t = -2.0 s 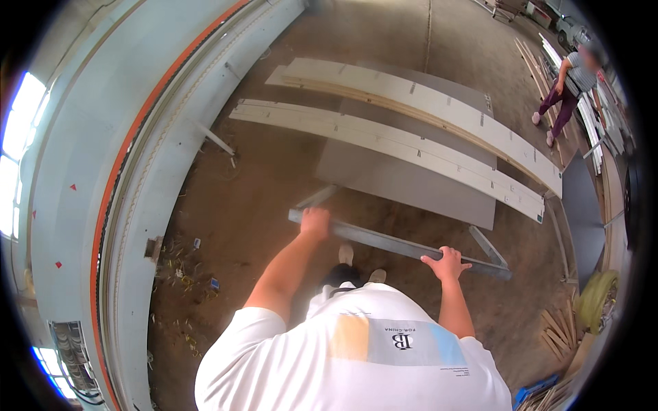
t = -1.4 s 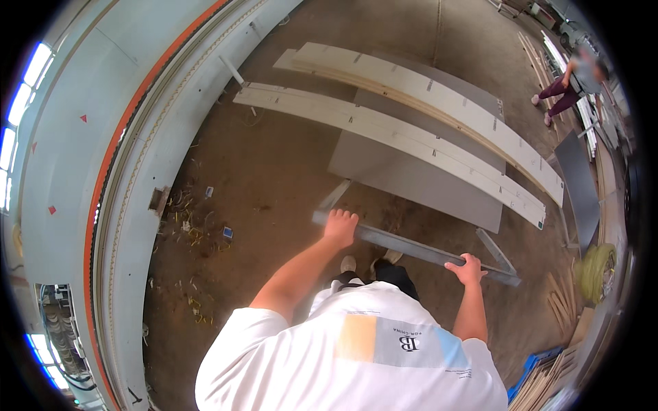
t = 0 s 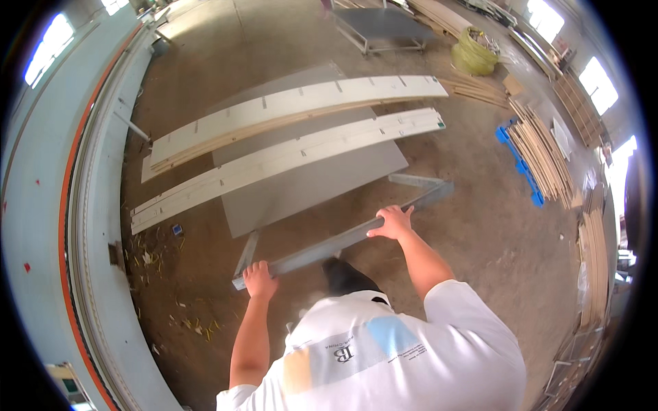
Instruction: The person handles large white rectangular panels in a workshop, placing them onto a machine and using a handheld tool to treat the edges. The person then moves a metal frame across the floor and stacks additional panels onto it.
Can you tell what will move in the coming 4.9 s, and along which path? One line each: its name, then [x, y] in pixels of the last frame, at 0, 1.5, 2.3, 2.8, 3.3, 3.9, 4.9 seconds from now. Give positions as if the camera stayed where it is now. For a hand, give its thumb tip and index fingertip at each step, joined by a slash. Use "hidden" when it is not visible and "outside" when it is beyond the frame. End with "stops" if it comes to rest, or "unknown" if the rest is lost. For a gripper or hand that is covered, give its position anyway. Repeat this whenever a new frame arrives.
metal cart with grey platform and handle: [311, 175] [424, 376] outside outside outside hidden hidden
left hand: [273, 278]/[263, 266] outside outside outside outside unknown
right hand: [370, 235]/[378, 218] [473, 373]/[478, 355] outside/[475, 407] outside outside unknown

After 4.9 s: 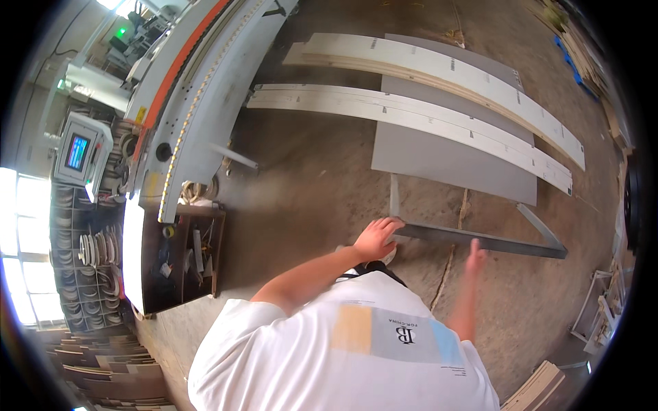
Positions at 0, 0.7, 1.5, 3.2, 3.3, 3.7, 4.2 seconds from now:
metal cart with grey platform and handle: [452, 144] [436, 185] [454, 172] stops
long wide white panel: [463, 75] [463, 75] [463, 75] [463, 75] [375, 147] [373, 150] [369, 158]
left hand: [392, 244]/[402, 225] [282, 310]/[282, 306] [244, 299]/[246, 297] [290, 178]/[289, 176] [301, 166]/[300, 164] [305, 163]/[302, 165] [290, 177]/[292, 178]
right hand: [472, 241]/[475, 245] [452, 284]/[446, 290] [320, 337]/[322, 334] [244, 301]/[245, 299] [228, 297]/[229, 296] [225, 287]/[225, 287] [291, 251]/[294, 254]

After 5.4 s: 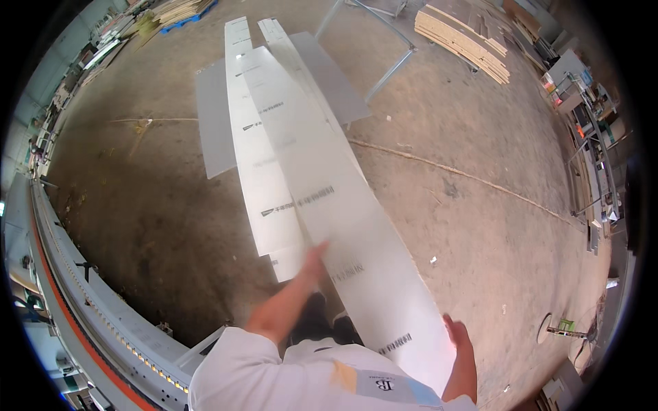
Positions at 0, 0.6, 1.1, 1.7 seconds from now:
long wide white panel: [329, 190] [313, 214] [299, 226] [229, 249]
left hand: [325, 243]/[334, 240] [355, 307]/[363, 308] [301, 246]/[316, 246] [280, 316]/[302, 290]
right hand: [442, 314]/[445, 327] [417, 285]/[426, 298] [433, 341]/[450, 351] [469, 290]/[478, 284]

